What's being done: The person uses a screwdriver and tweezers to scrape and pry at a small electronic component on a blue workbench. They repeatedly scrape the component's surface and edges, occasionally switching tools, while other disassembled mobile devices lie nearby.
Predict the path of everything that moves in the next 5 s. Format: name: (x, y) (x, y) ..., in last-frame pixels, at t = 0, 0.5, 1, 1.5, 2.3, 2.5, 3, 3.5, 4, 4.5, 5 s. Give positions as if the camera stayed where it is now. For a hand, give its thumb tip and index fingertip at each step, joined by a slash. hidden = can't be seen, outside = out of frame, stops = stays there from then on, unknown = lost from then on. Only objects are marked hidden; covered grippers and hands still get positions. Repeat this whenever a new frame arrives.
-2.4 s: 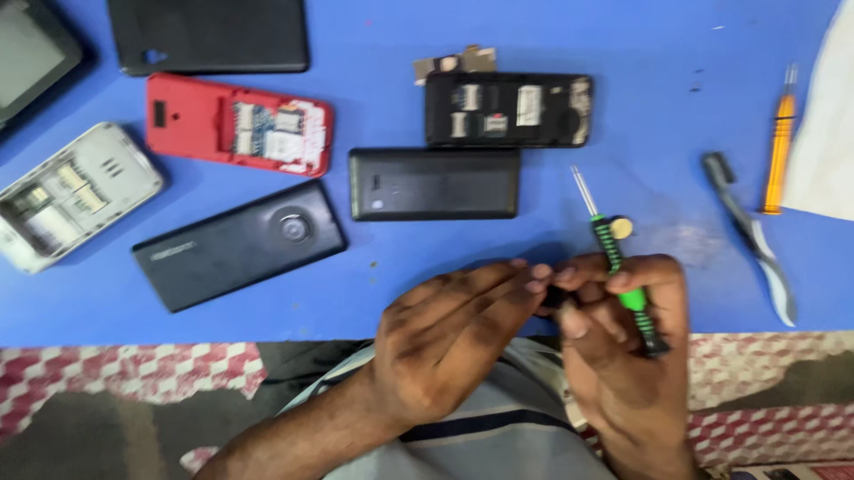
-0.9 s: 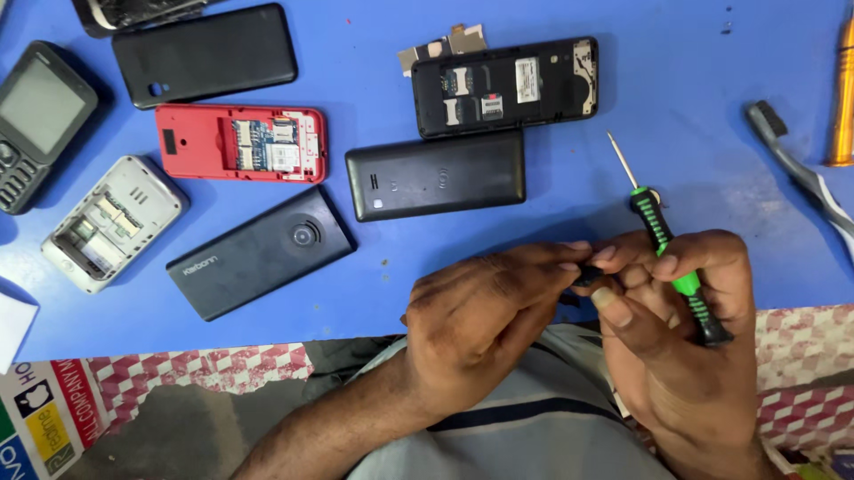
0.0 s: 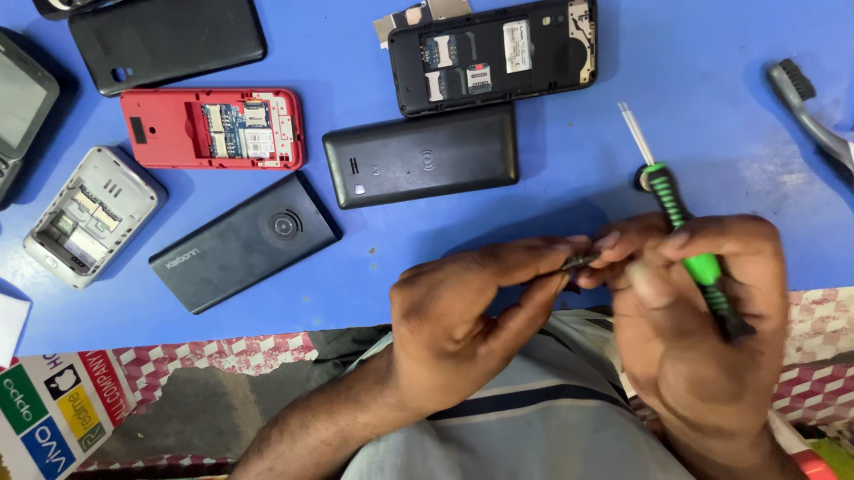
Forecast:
green and black screwdriver: (685, 229) (751, 291) (731, 296) (701, 301) (712, 336) (704, 313) (713, 318) (705, 281) (707, 270) (700, 264) (700, 266)
small black speaker module: (576, 264) (570, 266) (567, 258) (565, 246) stops
left hand: (555, 279)/(552, 248) (556, 298)/(556, 237) (558, 290)/(554, 229) (560, 278)/(554, 220) stops
right hand: (665, 283)/(680, 260) (826, 311)/(741, 261) (719, 284)/(736, 266) (689, 289)/(708, 274) (718, 315)/(696, 295) (688, 317)/(681, 282) (708, 280)/(682, 288) (734, 292)/(704, 275) (744, 269)/(699, 256) (714, 253)/(693, 250) (745, 264)/(692, 260)

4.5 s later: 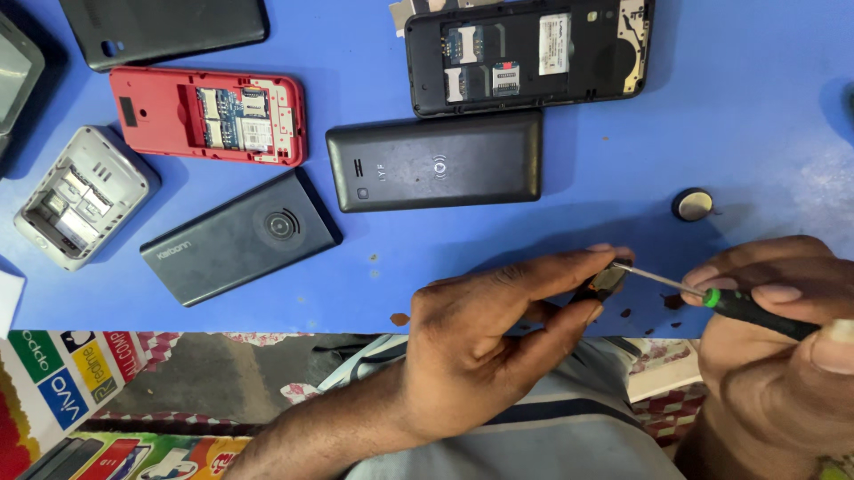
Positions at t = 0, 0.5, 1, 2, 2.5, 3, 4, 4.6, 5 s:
green and black screwdriver: (766, 315) (763, 312) (765, 314) outside (768, 336) (751, 332) (771, 319) outside hidden
small black speaker module: (602, 283) (601, 282) (603, 283) (581, 302) (581, 293) (583, 289) (588, 282) (557, 309) (559, 303)
left hand: (593, 316)/(593, 255) (594, 314)/(595, 254) (595, 314)/(596, 253) (583, 314)/(526, 257) (553, 334)/(502, 375) (526, 369)/(489, 386) (534, 343)/(496, 371) (537, 329)/(499, 328) (539, 334)/(518, 311)
right hand: (788, 308)/(757, 294) (824, 322)/(751, 301) (833, 322)/(752, 299) (728, 354)/(765, 311) (626, 309)/(716, 329) (617, 303)/(703, 327) (630, 304)/(724, 323) outside outside

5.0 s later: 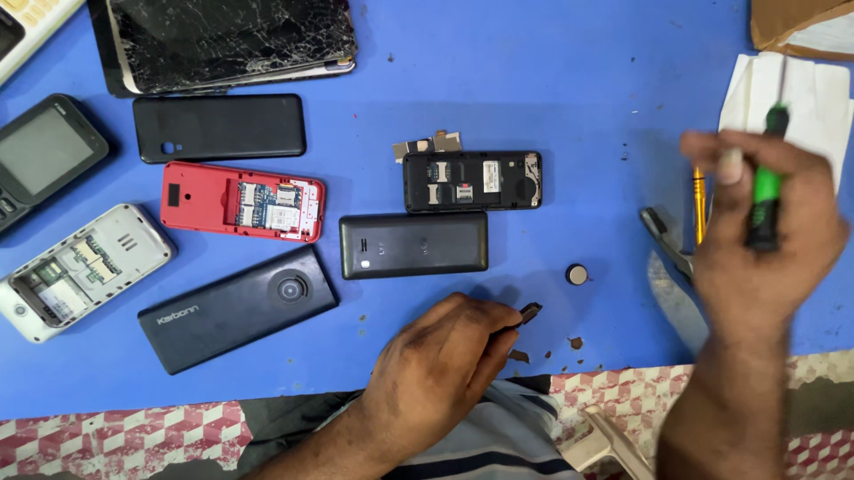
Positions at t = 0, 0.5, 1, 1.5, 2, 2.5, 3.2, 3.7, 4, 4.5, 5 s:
green and black screwdriver: (771, 149) (707, 309) (642, 359) (635, 350) (621, 346) (609, 327) (618, 321) (611, 332) (619, 323) stops
left hand: (513, 341)/(502, 321) (511, 333)/(507, 288) (515, 339)/(524, 309) (510, 332)/(514, 301) (507, 323)/(510, 306) (503, 326)/(500, 310) (503, 327)/(501, 311) (503, 328)/(498, 314) (504, 330)/(502, 312) (505, 324)/(506, 306) (506, 330)/(503, 315)
right hand: (724, 154)/(732, 151) (752, 343)/(723, 299) (621, 366)/(629, 345) (622, 329)/(622, 334) (614, 344)/(613, 330) (600, 315)/(598, 320) (614, 307)/(601, 321) (600, 318)/(598, 326) (619, 308)/(606, 325) (593, 321)/(591, 314) (614, 312)/(605, 323)

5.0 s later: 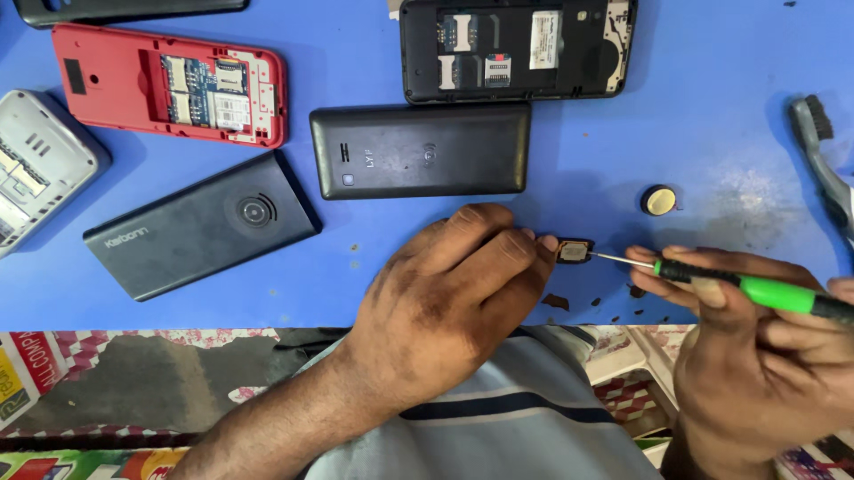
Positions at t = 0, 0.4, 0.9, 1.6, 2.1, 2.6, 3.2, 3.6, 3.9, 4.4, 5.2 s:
green and black screwdriver: (723, 281) (724, 274) (708, 351) (652, 369) (650, 362) (615, 366) (657, 355) (751, 301) (726, 296) (784, 332) (719, 327)
small black speaker module: (568, 251) (565, 249) (564, 268) (566, 267) (569, 260) (574, 254) (579, 256) (611, 190) (613, 202) (633, 219) (625, 211)
left hand: (542, 276)/(540, 255) (537, 269)/(535, 256) (526, 279)/(537, 243) (551, 319)/(560, 249) (552, 315)/(556, 240) (552, 307)/(560, 229) (568, 297)/(579, 222) (598, 232)/(612, 164) (594, 245)/(610, 170) (591, 281)/(621, 196) (598, 280)/(609, 198)
right hand: (721, 258)/(699, 269) (726, 274)/(691, 273) (690, 340)/(688, 301) (639, 359)/(673, 340) (659, 350)/(694, 353) (618, 349)/(631, 326) (647, 336)/(745, 385) (748, 298)/(839, 300) (742, 299)/(826, 293) (807, 339)/outside (773, 336)/outside

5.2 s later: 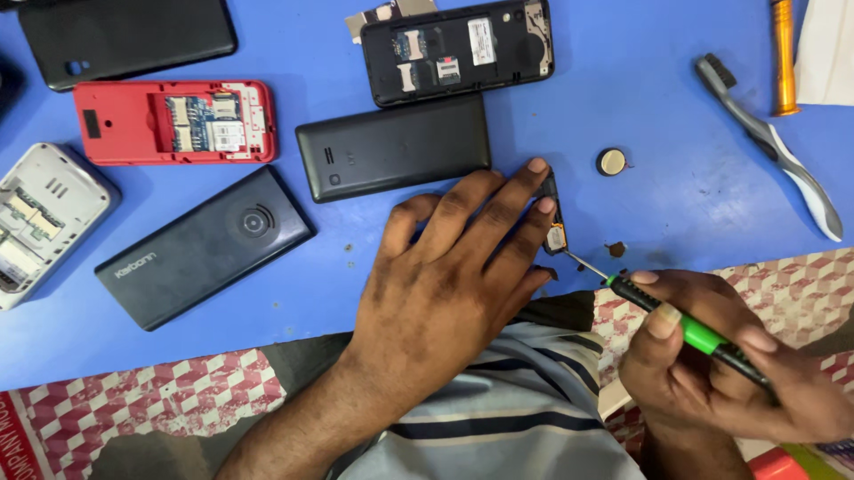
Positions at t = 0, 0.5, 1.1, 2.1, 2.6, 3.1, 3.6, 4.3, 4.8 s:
green and black screwdriver: (663, 313) (634, 320) (734, 292) (697, 238) (668, 242) (631, 282) (626, 272) (606, 267) (584, 271)
small black speaker module: (554, 220) (550, 217) (549, 220) (564, 215) (566, 198) (541, 199) (536, 231) (533, 244) (532, 238)
left hand: (546, 284)/(538, 211) (541, 280)/(534, 208) (542, 278)/(533, 209) (537, 273)/(554, 193) (536, 267)/(558, 209) (517, 237)/(516, 203) (503, 245)/(521, 201) (489, 257)/(531, 200) (559, 242)/(580, 206)
right hand: (708, 313)/(777, 304) (666, 327)/(696, 299) (736, 308)/(761, 278) (725, 208)/(682, 227) (680, 207)/(658, 231) (633, 279)/(644, 261) (628, 278)/(656, 251) (593, 286)/(603, 277) (546, 300)/(537, 282)

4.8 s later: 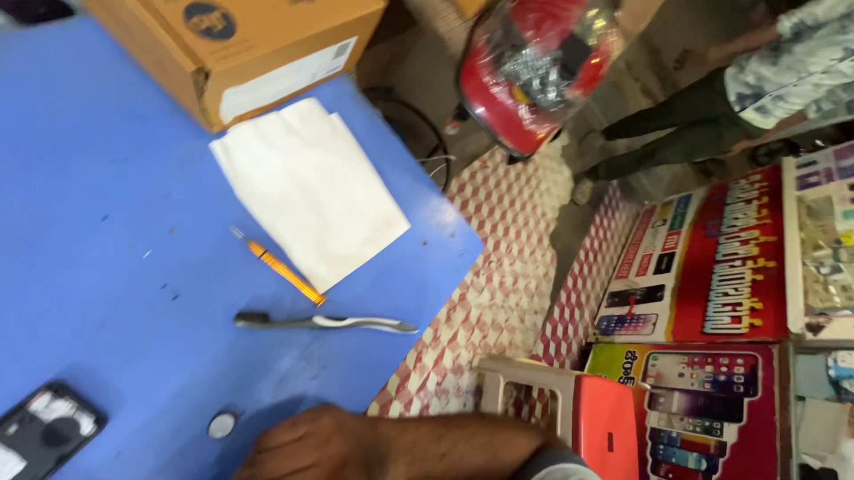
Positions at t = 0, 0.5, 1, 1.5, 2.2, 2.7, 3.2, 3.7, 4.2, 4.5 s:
green and black screwdriver: (266, 465) (260, 475) (276, 457) (266, 476) outside outside (279, 436) (314, 422) (324, 440) (305, 429)
right hand: outside outside/(280, 466) outside/(273, 462) (281, 462)/(245, 475) outside outside (265, 445)/(287, 413) (308, 423)/(319, 407) (330, 441)/(308, 421) (297, 429)/(313, 397)

